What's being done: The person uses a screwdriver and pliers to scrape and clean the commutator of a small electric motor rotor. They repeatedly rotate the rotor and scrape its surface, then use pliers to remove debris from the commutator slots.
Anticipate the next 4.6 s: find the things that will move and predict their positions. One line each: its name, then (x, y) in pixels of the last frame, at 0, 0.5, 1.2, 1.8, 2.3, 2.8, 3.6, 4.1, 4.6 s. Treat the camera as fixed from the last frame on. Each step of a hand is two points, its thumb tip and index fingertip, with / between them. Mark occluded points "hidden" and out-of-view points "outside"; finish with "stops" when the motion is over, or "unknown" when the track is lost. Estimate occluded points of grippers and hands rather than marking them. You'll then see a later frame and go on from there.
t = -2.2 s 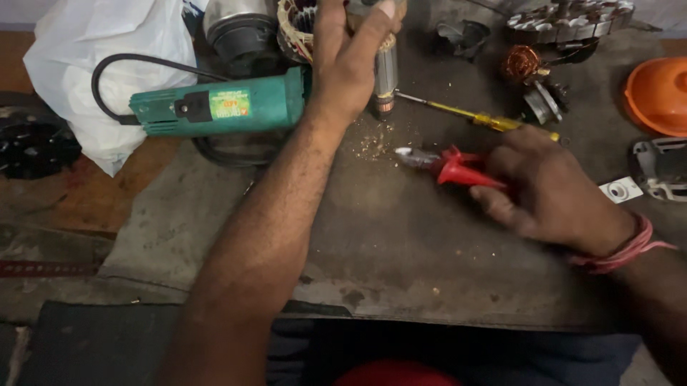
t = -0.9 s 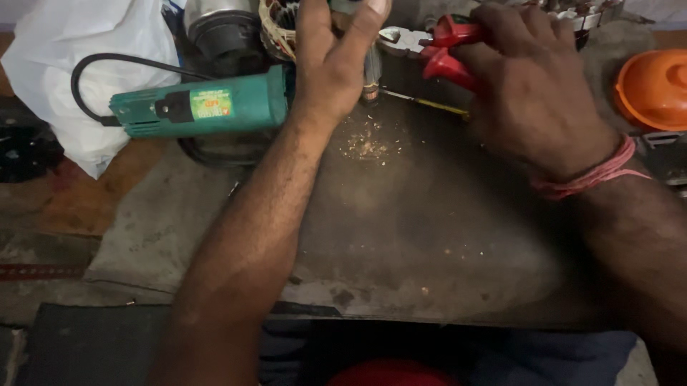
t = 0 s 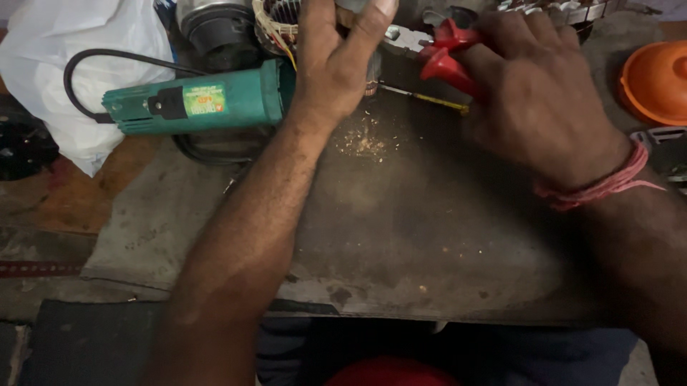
red-handled cutting pliers: (444, 51) (442, 58) (425, 61) (407, 82) (398, 84) (396, 87) (419, 50) (412, 62) (407, 71)
motor rotor with gear head: (371, 60) (372, 57) (368, 54) (353, 51) (352, 46) (347, 30) (350, 40) (354, 44) (359, 45)
left hand: (386, 9)/(379, 10) (371, 1)/(372, 2) outside outside/(342, 23) outside/(335, 12) outside outside (361, 4)/outside outside
right hand: (483, 88)/(470, 54) (460, 96)/(460, 59) (427, 111)/(436, 107) (431, 98)/(410, 114) (421, 97)/(396, 116) (421, 103)/(405, 124) (446, 101)/(438, 53) (425, 102)/(432, 64) (399, 119)/(401, 97)

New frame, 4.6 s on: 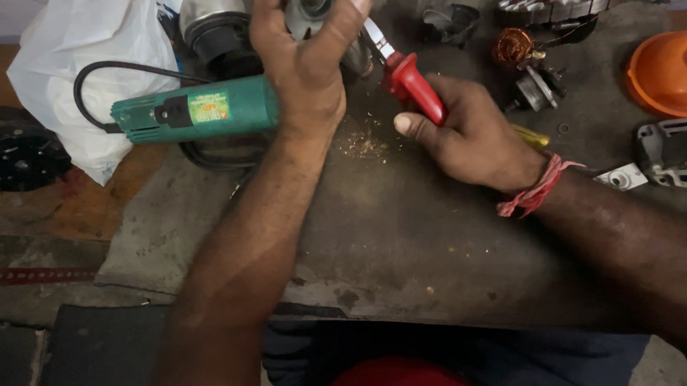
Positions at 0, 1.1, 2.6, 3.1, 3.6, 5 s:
red-handled cutting pliers: (404, 73) (411, 65) (421, 58) (419, 54) (421, 54) (429, 96)
motor rotor with gear head: (353, 49) (351, 48) (357, 52) (352, 53) (356, 61) (369, 59)
left hand: (355, 4)/outside (351, 8)/outside (337, 12)/(323, 5) (333, 10)/outside (336, 13)/(333, 16) outside
right hand: (396, 121)/(398, 99) (418, 115)/(427, 64) (450, 116)/(449, 85) (456, 101)/(439, 62) (451, 93)/(447, 59) (443, 136)/(447, 97)

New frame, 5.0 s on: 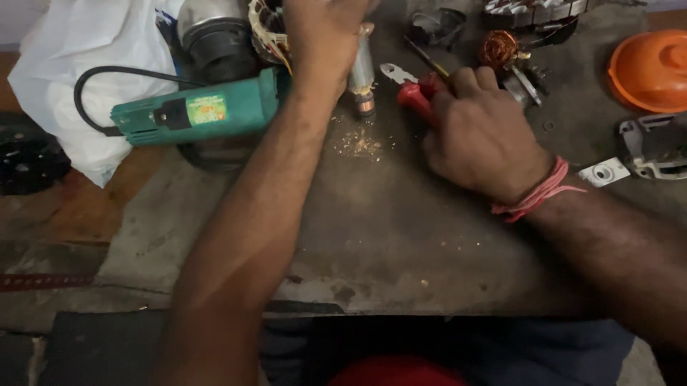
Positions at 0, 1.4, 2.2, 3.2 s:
red-handled cutting pliers: (421, 94) (430, 93) (408, 66) (408, 66)
motor rotor with gear head: (362, 59) (375, 51) (375, 51) hidden
green angle grinder body with cord: (199, 110) (204, 120) (317, 140) (361, 111)
yellow-handled screwdriver: (442, 74) (442, 74) (442, 74) (479, 119)
left hand: outside (255, 140)/(238, 77) (357, 201)/(339, 169) (423, 118)/(373, 51)
right hand: (436, 134)/(439, 95) (407, 129)/(418, 89) (418, 141)/(398, 73) (503, 38)/(446, 46)

